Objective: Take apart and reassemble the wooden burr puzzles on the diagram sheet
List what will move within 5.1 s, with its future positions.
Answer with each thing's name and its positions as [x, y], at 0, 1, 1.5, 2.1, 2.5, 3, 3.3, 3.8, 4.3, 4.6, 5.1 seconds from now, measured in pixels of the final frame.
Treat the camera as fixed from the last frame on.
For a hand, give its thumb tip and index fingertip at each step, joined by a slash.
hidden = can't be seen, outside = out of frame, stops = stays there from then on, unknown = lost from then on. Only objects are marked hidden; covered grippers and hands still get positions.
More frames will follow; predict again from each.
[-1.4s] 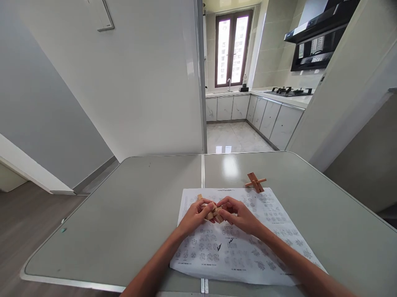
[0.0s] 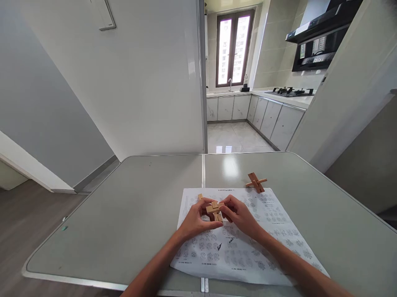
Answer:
light wooden block burr puzzle: [214, 211] [205, 199] [203, 196] [206, 197] [207, 200] [207, 200] [206, 199] [211, 203] [214, 208] [211, 204] [210, 202]
light notched wooden puzzle piece: [200, 197] [215, 206] [219, 205] [222, 198] [224, 200] [227, 201] [225, 199] [227, 206] [221, 208] [219, 205] [220, 210]
left hand: [223, 225]/[217, 205] [209, 201]/[208, 196] [212, 204]/[205, 192] [214, 208]/[205, 192] [215, 211]/[206, 193] [215, 210]/[206, 192] [214, 209]/[205, 192] [217, 215]/[210, 195] [221, 222]/[214, 200] [218, 216]/[210, 196] [217, 213]/[208, 194]
right hand: [221, 205]/[223, 210] [217, 215]/[215, 205] [219, 213]/[215, 200] [229, 195]/[219, 195] [228, 196]/[218, 200] [227, 192]/[224, 206] [224, 205]/[219, 195] [224, 199]/[221, 207] [225, 202]/[226, 215] [223, 202]/[217, 209] [223, 201]/[220, 209]

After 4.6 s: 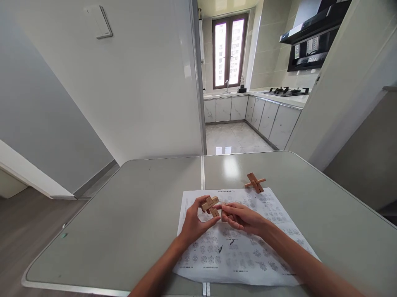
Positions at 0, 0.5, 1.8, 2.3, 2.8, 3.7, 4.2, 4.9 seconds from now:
light wooden block burr puzzle: [211, 206] [210, 204] [212, 206] [213, 206] [210, 205] [214, 209] [234, 187] [243, 188]
left hand: [219, 218]/[210, 198] [217, 215]/[208, 196] [218, 218]/[209, 200] [217, 216]/[211, 201] [218, 215]/[209, 197] [221, 223]/[217, 199] [211, 205]/[208, 197] [212, 205]/[209, 200]
right hand: [223, 204]/[218, 211] [222, 203]/[220, 211] [218, 206]/[224, 213] [216, 211]/[221, 216] [221, 207]/[218, 205] [221, 204]/[227, 217] [235, 189]/[233, 192] [242, 187]/[242, 190]

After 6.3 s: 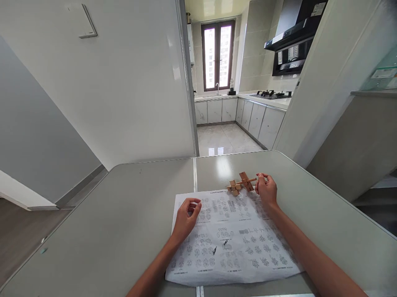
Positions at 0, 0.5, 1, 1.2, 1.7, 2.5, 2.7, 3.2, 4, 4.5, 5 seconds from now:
reddish-brown flat-plank cross puzzle: [246, 181] [246, 182] [246, 181] [247, 178] [213, 196] [207, 211] [206, 211] [208, 210] [206, 211] [211, 212] [210, 210]
left hand: [201, 204]/[201, 204] [200, 204]/[200, 204] [200, 203]/[200, 204] [199, 203]/[200, 204] [209, 215]/[197, 193] [214, 227]/[205, 199] [215, 227]/[206, 197] [198, 205]/[201, 196] [214, 226]/[205, 197] stops
right hand: [259, 174]/[257, 176] [257, 175]/[256, 177] [252, 175]/[252, 179] [253, 175]/[254, 178] [225, 194]/[222, 193] [215, 206]/[213, 207] [214, 206]/[213, 208] [214, 205]/[213, 208] [214, 205]/[213, 207] [214, 207]/[215, 209] [215, 208]/[215, 210]

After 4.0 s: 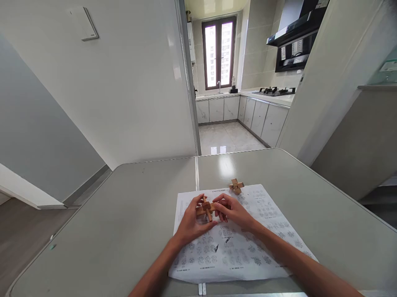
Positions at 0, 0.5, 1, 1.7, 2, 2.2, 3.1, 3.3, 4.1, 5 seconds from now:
left hand: [215, 224]/[206, 196] [213, 223]/[207, 196] [214, 225]/[205, 195] [211, 223]/[204, 195] [210, 221]/[202, 194] [213, 223]/[207, 199] [211, 221]/[201, 195] [211, 220]/[203, 195] [206, 216]/[205, 197] [198, 203]/[200, 205]
right hand: [216, 203]/[215, 205] [215, 205]/[216, 208] [217, 206]/[217, 208] [216, 209]/[215, 211] [216, 211]/[212, 204] [212, 223]/[208, 197] [215, 210]/[211, 210] [215, 210]/[213, 214] [217, 206]/[216, 212] [217, 209]/[222, 218]

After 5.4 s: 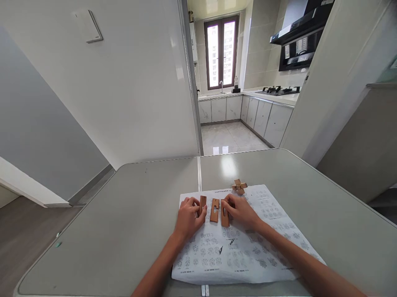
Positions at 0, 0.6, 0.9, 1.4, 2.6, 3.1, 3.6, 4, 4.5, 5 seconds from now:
light wooden block burr puzzle: [239, 187] [239, 187] [239, 187] [239, 187] [237, 187] [221, 192] [211, 213] [207, 210] [208, 212] [208, 214]
reddish-brown flat-plank cross puzzle: [215, 210] [214, 212] [210, 213] [202, 209] [191, 204] stops
left hand: [206, 207]/[202, 220] [207, 210]/[202, 215] [217, 229]/[210, 201] [211, 215]/[204, 197] [201, 204]/[201, 200] [205, 207]/[204, 202] [217, 226]/[214, 208] [212, 218]/[207, 209] [211, 215]/[211, 213] [205, 209]/[213, 219]
right hand: [222, 201]/[227, 208] [220, 203]/[221, 204] [219, 206]/[215, 203] [219, 212]/[212, 207] [230, 193]/[231, 183] [225, 194]/[224, 198] [220, 211]/[220, 215] [216, 210]/[215, 210] [216, 212]/[215, 212] [217, 216]/[212, 214]

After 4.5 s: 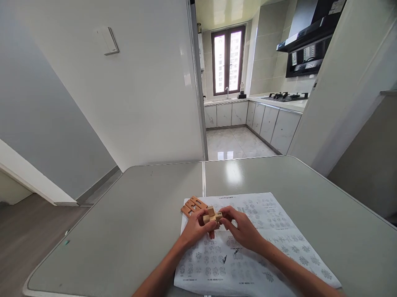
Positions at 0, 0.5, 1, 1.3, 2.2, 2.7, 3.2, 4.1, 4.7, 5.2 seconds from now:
light wooden block burr puzzle: [213, 218] [213, 220] [213, 220] [210, 223] [210, 219] [214, 222] [214, 221] [221, 221] [223, 226] [218, 227]
left hand: [217, 221]/[216, 219] [211, 215]/[218, 225] [213, 217]/[218, 223] [215, 220]/[219, 218] [205, 205]/[212, 213] [210, 209]/[214, 216] [215, 215]/[219, 219] [216, 217]/[216, 211] [218, 220]/[218, 220] [228, 242]/[219, 212]
right hand: [222, 218]/[221, 218] [222, 222]/[217, 220] [222, 222]/[217, 218] [218, 228]/[213, 217] [223, 217]/[228, 223] [224, 215]/[222, 218] [220, 218]/[222, 221] [232, 200]/[233, 209] [228, 209]/[237, 220] [224, 212]/[224, 218]

